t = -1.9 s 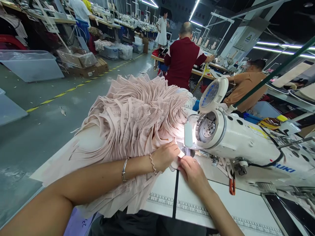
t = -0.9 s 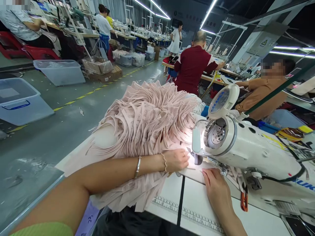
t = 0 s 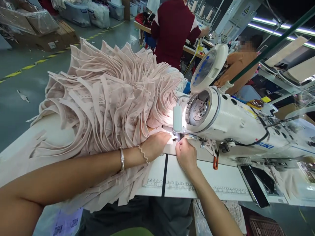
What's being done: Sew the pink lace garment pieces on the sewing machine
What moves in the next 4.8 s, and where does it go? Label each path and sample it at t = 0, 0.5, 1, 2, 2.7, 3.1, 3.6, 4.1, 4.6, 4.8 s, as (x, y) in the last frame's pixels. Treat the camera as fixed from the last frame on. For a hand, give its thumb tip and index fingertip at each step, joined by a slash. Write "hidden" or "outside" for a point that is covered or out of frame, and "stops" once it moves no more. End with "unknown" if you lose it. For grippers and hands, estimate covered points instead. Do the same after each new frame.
pink lace garment piece: (170, 143) (166, 138) (167, 137) (176, 149) (176, 148) (176, 146) (173, 144) stops
left hand: (165, 142)/(172, 141) (170, 151)/(175, 147) (172, 148)/(174, 149) (174, 149)/(175, 147) (174, 146)/(175, 144) (173, 145)/(175, 142) (169, 140)/(168, 142) (170, 139)/(170, 141) (171, 144)/(171, 145) (172, 144)/(171, 146)
right hand: (180, 143)/(178, 146) (180, 143)/(178, 146) (177, 151)/(174, 141) (183, 146)/(174, 137) (183, 145)/(175, 136) (183, 144)/(175, 136) (185, 146)/(174, 140) (184, 145)/(176, 139) (177, 145)/(175, 148) (180, 144)/(177, 147)

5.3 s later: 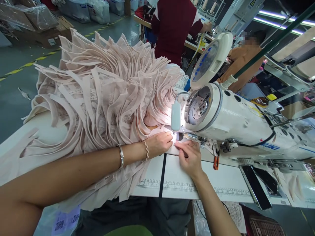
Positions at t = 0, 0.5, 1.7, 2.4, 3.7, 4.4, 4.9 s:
pink lace garment piece: (172, 144) (170, 143) (169, 138) (164, 127) stops
left hand: (171, 141)/(168, 145) (163, 141)/(170, 141) (166, 138)/(164, 144) unknown
right hand: (181, 148)/(173, 144) (183, 147)/(172, 146) (183, 146)/(173, 136) (184, 140)/(177, 133) (183, 145)/(174, 134) (183, 143)/(174, 133) (176, 139)/(172, 133)

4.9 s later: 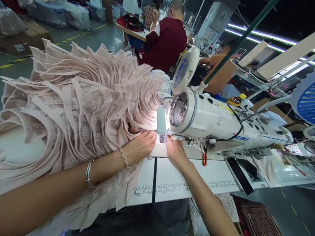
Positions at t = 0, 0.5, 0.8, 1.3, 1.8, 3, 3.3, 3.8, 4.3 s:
pink lace garment piece: hidden (152, 137) (160, 150) (163, 148) (162, 147) (158, 141) (163, 146) (166, 149) (166, 148)
left hand: (151, 141)/(153, 141) (157, 149)/(162, 147) (163, 164)/(168, 157) (158, 153)/(163, 147) (157, 152)/(163, 148) (160, 151)/(164, 149) (160, 148)/(159, 151) (162, 150)/(166, 146) (162, 149)/(166, 145)
right hand: (165, 142)/(162, 136) (187, 149)/(183, 151) (175, 145)/(173, 146) (170, 147)/(168, 149) (175, 145)/(172, 146) (166, 151)/(161, 144) (169, 146)/(161, 141) (171, 144)/(164, 138) (172, 145)/(164, 138)

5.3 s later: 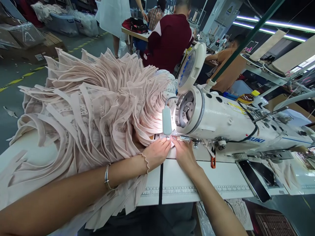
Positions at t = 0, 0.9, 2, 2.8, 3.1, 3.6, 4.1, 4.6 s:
pink lace garment piece: (172, 149) (168, 147) (166, 148) (165, 147) (166, 146) (165, 139) (161, 133) (160, 131)
left hand: (169, 148)/(171, 144) (163, 143)/(167, 140) (165, 146)/(163, 149) (160, 144)/(166, 145) (163, 142)/(165, 142) (164, 142)/(162, 142) (162, 139)/(162, 143) (165, 140)/(166, 135)
right hand: (179, 146)/(169, 138) (180, 146)/(170, 140) (177, 151)/(168, 149) (179, 149)/(169, 148) (179, 148)/(168, 144) (181, 149)/(169, 140) (180, 143)/(172, 136) (181, 145)/(171, 137)

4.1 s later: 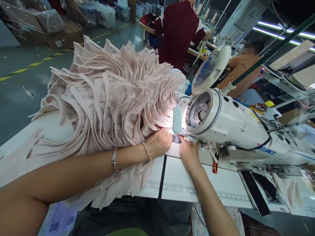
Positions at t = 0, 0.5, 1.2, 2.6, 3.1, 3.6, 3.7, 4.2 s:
stack of pink lace garment pieces: (114, 106) (114, 106) (114, 106) (114, 106) (121, 117) (120, 115) (118, 118) (110, 119)
left hand: (168, 137)/(166, 141) (170, 138)/(171, 133) (171, 134)/(172, 134) (169, 137)/(169, 137) (87, 147)/(88, 141) (122, 164)/(125, 164) (107, 145)/(111, 139) (149, 160)/(149, 153)
right hand: (184, 143)/(177, 136) (185, 146)/(176, 136) (184, 148)/(175, 136) (178, 143)/(176, 136) (152, 124)/(153, 117) (149, 118)/(146, 119) (150, 131)/(151, 135) (161, 170)/(164, 174)

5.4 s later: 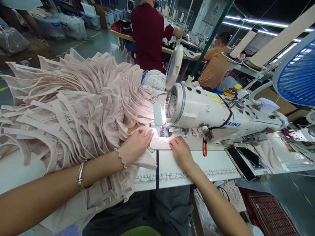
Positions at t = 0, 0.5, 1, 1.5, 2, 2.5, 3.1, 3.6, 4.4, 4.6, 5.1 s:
pink lace garment piece: (147, 152) (160, 146) (154, 148) (152, 138) (148, 138) (151, 141) (150, 140) (149, 140) (153, 151) (154, 148) (155, 149)
left hand: (144, 138)/(153, 137) (163, 155)/(168, 149) (155, 140)/(162, 137) (160, 148)/(165, 143) (159, 142)/(159, 144) (163, 145)/(167, 140) (163, 143)/(166, 139) (162, 141)/(165, 138) (156, 133)/(158, 137) (156, 135)/(161, 135) (158, 135)/(158, 139)
right hand: (173, 142)/(169, 145) (176, 141)/(171, 141) (167, 140)/(166, 141) (167, 140)/(166, 142) (165, 143)/(162, 137) (173, 140)/(163, 133) (173, 139)/(163, 132) (173, 139)/(163, 132) (171, 139)/(163, 137) (165, 140)/(163, 138) (169, 139)/(163, 137)

